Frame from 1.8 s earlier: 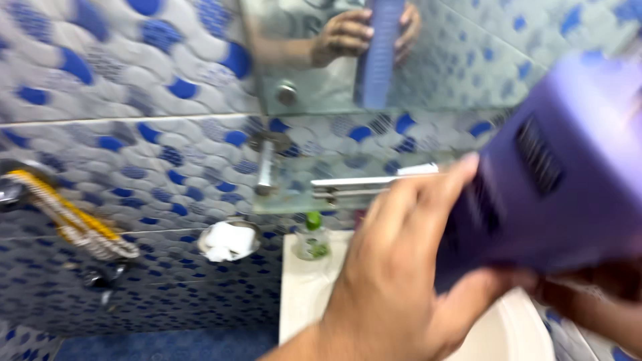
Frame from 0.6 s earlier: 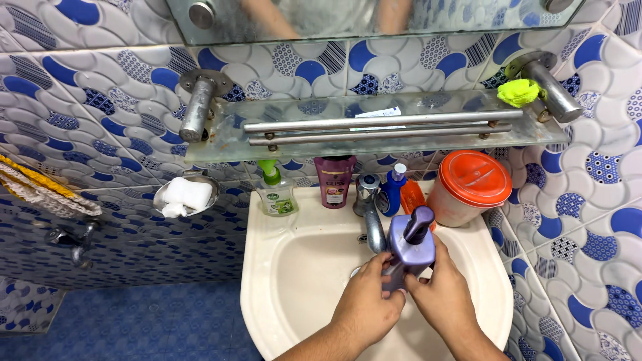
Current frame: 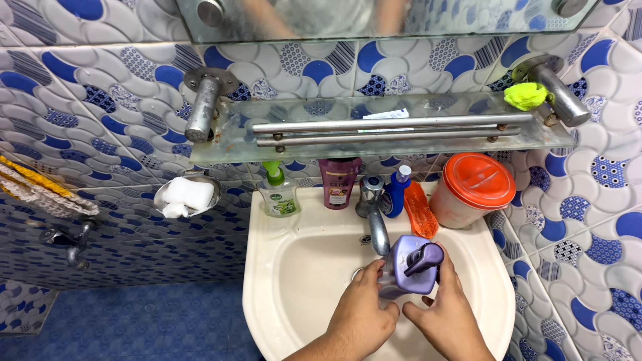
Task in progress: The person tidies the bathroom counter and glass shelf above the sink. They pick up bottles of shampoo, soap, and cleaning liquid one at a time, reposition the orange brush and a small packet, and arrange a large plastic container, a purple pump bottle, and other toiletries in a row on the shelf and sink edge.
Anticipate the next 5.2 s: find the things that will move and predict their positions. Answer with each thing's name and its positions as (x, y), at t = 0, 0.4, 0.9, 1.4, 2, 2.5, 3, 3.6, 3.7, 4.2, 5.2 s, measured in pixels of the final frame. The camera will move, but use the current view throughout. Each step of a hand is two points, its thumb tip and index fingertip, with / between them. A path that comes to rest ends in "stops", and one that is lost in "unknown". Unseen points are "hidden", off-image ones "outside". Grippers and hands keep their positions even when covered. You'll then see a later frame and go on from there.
small white sachet: (386, 119) (386, 119) hidden hidden (394, 98) (359, 207) (326, 246) (293, 269) (292, 272) (278, 293) hidden
left hand: (390, 305)/(377, 260) (359, 286)/(356, 253) (401, 107)/(403, 91) (404, 116)/(384, 125) (333, 90)/(345, 78) (348, 206)/(360, 207) (318, 243)/(321, 252) (293, 268)/(299, 279) (292, 271)/(298, 280) (298, 281)/(300, 283) (363, 289)/(360, 257)
right hand: (406, 302)/(441, 244) (525, 232)/(525, 206) (431, 112)/(436, 109) (413, 118)/(406, 107) (416, 104)/(421, 91) (395, 230)/(379, 210) (355, 247)/(351, 235) (325, 273)/(323, 273) (323, 280)/(323, 279) (312, 285)/(313, 284) (427, 329)/(440, 300)

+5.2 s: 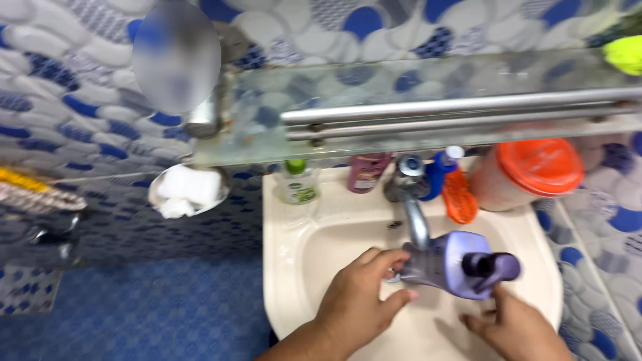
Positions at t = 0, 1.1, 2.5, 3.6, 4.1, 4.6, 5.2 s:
large purple pump bottle: (453, 265) outside outside outside outside outside outside
left hand: (410, 297)/(402, 258) outside outside (252, 52)/outside (252, 61)/outside (250, 229)/(221, 191) (305, 193)/(250, 152)
right hand: (461, 318)/(474, 286) outside (217, 17)/outside (269, 18)/outside (249, 43)/outside (467, 174)/(464, 153) (321, 206)/(341, 156)

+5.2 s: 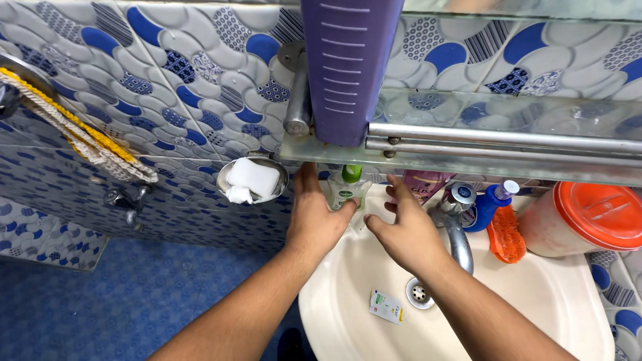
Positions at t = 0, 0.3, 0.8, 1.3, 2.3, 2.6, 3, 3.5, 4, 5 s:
Dettol hand soap bottle with green pump: (347, 193) (350, 193) (358, 218) (517, 180) (438, 48) (439, 46) (432, 61) stops
blue cleaning liquid bottle: (487, 208) (487, 208) (487, 208) (487, 208) (487, 208) (487, 208) (487, 208) (487, 208) (488, 203) outside
left hand: (354, 203)/(310, 157) (358, 202)/(333, 165) (358, 231)/(353, 205) (521, 224)/(514, 146) (487, 156)/(429, 65) (489, 161)/(433, 66) (415, 258)/(418, 232) (463, 258)/(456, 228) (470, 265)/(461, 234) outside
right hand: (368, 218)/(392, 174) (359, 216)/(378, 173) (382, 252)/(389, 208) (534, 232)/(569, 144) (451, 71)/(471, 4) (451, 70)/(485, 8) (592, 233)/(612, 211) (519, 281)/(533, 259) (475, 214)/(488, 205) outside

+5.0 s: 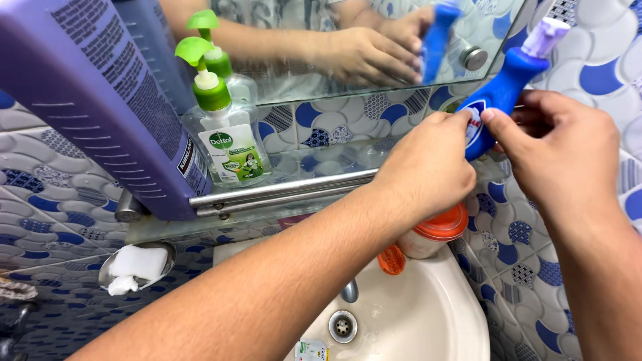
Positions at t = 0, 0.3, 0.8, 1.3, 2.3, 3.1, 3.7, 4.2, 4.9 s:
blue cleaning liquid bottle: (497, 98) (457, 96) (454, 93) (439, 114) stops
pink Gliss shampoo bottle: (294, 220) hidden hidden hidden (290, 234) (419, 145) (364, 83) (353, 98) (346, 113)
left hand: (458, 163)/(465, 112) (441, 152)/(443, 128) (443, 148)/(437, 132) (326, 193)/(337, 174) (299, 257)/(280, 222) (374, 270)/(356, 181) (347, 134)/(330, 102) (341, 154)/(323, 133) (241, 318)/(216, 288)
right hand: (489, 115)/(512, 101) (455, 116)/(471, 103) (445, 121)/(467, 109) (478, 121)/(493, 112) (298, 250)/(312, 229) (434, 194)/(433, 149) (381, 102)/(369, 75) (367, 124)/(357, 96) (367, 320)/(360, 307)

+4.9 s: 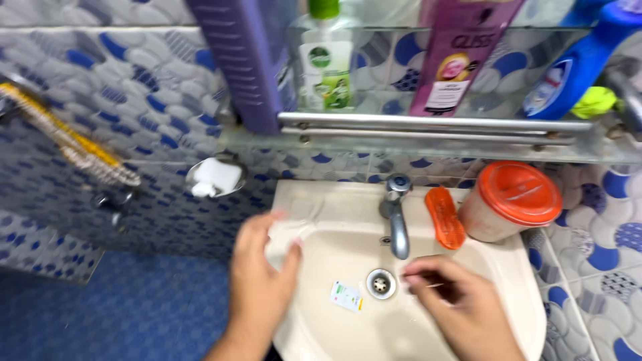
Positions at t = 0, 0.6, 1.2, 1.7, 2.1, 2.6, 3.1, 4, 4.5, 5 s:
large purple pump bottle: (246, 50) outside outside (369, 285) (436, 277) (431, 260) (425, 276) stops
orange scrub brush: (444, 218) (444, 218) (444, 218) (444, 218) (444, 218) (444, 218) (444, 218) (444, 218) (447, 223) (528, 255)
left hand: (299, 238)/(282, 206) (286, 37)/outside (92, 58)/(66, 35) (351, 328)/(347, 264) (418, 312)/(407, 260) (417, 296)/(408, 253) (403, 307)/(392, 255) (331, 302)/(322, 258) (334, 296)/(327, 254) (357, 264)/(355, 222)
right hand: (415, 278)/(410, 265) (316, 194)/(316, 165) (486, 262)/(484, 240) (392, 331)/(414, 265) (414, 301)/(446, 260) (424, 287)/(454, 242) (425, 314)/(447, 260) (464, 259)/(466, 227) (460, 253)/(467, 229) (559, 291)/(576, 280)

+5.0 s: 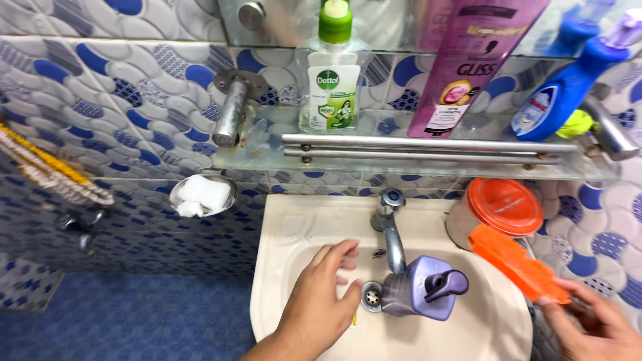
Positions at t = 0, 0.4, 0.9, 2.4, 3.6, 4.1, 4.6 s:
pink Gliss shampoo bottle: (469, 68) (469, 68) (469, 68) (469, 68) (345, 215) (349, 198) (327, 193)
orange scrub brush: (517, 265) (480, 210) (268, 127) (263, 133) stops
left hand: (362, 285)/(357, 241) (431, 275)/(404, 152) (275, 131)/(273, 120) (415, 145)/(397, 92) (334, 229)/(334, 204) (343, 214)/(335, 192) (288, 207)/(288, 188)
right hand: (545, 298)/(559, 286) (521, 280)/(561, 246) (272, 168)/(282, 137) (502, 168)/(533, 134) (344, 236)/(360, 206) (340, 228)/(362, 205) (383, 235)/(378, 217)

